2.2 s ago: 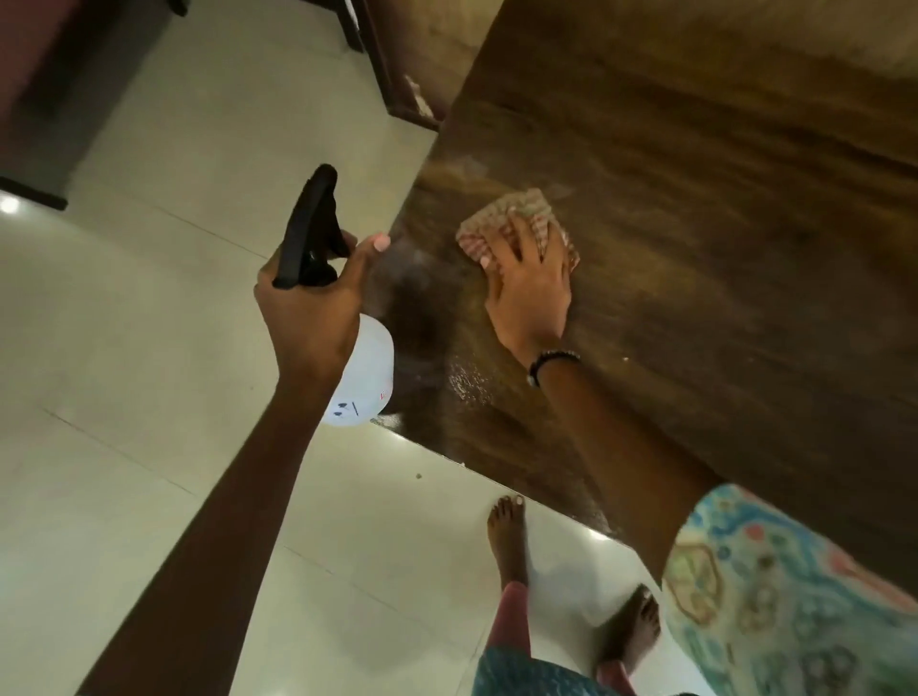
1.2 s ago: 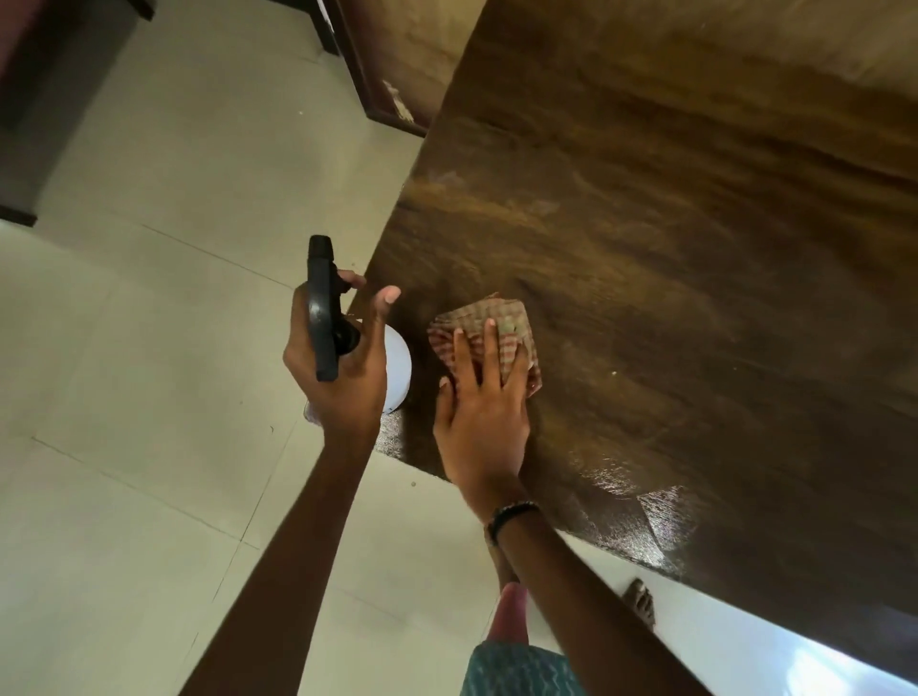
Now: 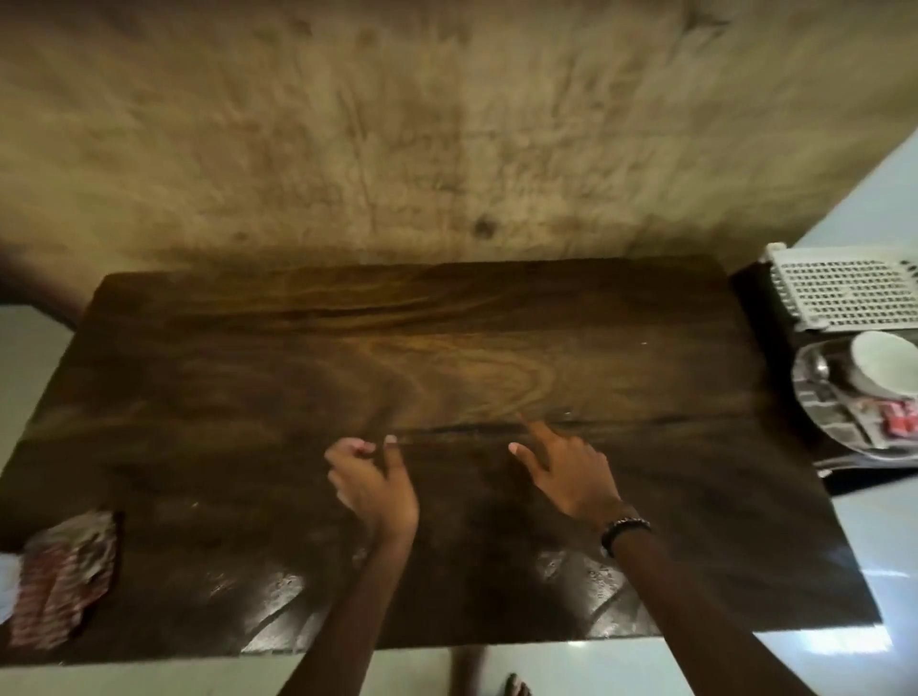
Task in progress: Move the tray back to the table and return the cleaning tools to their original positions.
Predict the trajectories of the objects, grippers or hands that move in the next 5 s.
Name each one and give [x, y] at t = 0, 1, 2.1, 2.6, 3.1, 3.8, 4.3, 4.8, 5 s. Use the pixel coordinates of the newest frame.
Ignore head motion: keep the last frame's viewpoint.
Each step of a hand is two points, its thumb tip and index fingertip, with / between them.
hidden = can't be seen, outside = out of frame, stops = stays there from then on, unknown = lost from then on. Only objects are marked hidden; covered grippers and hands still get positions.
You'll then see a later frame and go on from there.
brick-patterned tray with dishes: [868, 397] outside [699, 437] [439, 424] [393, 422] [400, 420] [411, 416] stops
left hand: [388, 440]/[365, 444] [828, 403]/[782, 390] [567, 467]/[554, 440] [318, 436]/[315, 415] [280, 425]/[277, 408] [281, 424]/[277, 406] [213, 442]/[200, 422] outside outside
right hand: [511, 443]/[517, 408] outside [802, 426]/[791, 430] [547, 430]/[557, 424] [501, 435]/[516, 427] [501, 427]/[521, 422] [478, 389]/[496, 369] [90, 514]/[68, 496] [50, 609]/[8, 567]

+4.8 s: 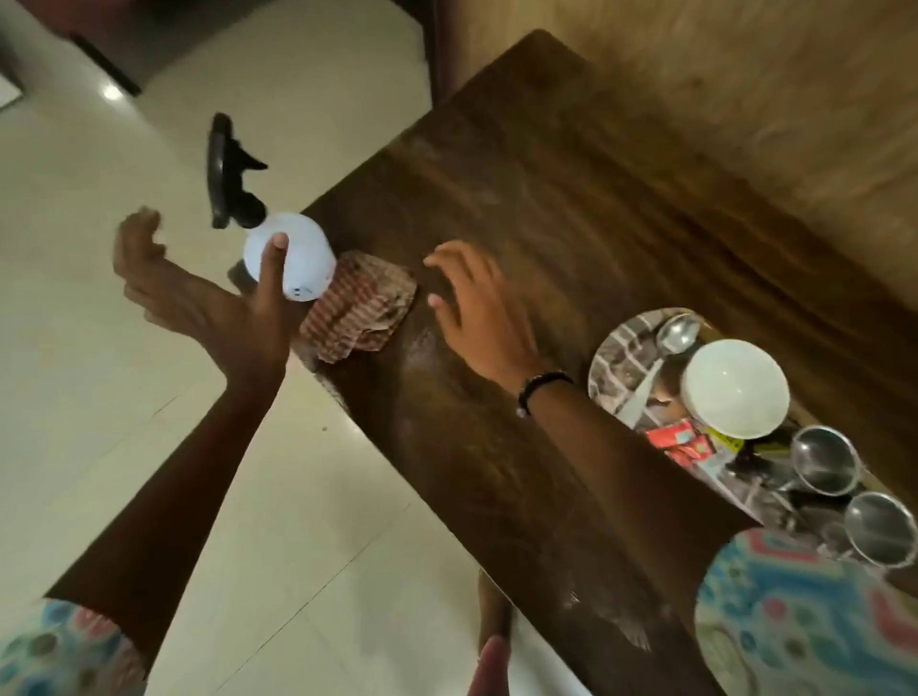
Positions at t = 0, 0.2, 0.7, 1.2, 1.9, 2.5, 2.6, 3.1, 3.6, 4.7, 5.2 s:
white spray bottle with black trigger: [280, 247] [280, 247] [289, 249] [368, 280] outside outside outside outside outside outside outside
red checked cloth: [357, 306] [348, 307] [355, 307] [458, 311] outside outside outside outside outside outside outside
left hand: [271, 230]/[167, 220] [279, 245]/[178, 212] [302, 192]/[260, 143] [386, 214]/[411, 165] outside outside outside outside outside outside outside
right hand: [437, 294]/[432, 259] [343, 333]/[339, 268] [366, 325]/[341, 280] [498, 337]/[463, 291] outside outside outside outside outside outside outside

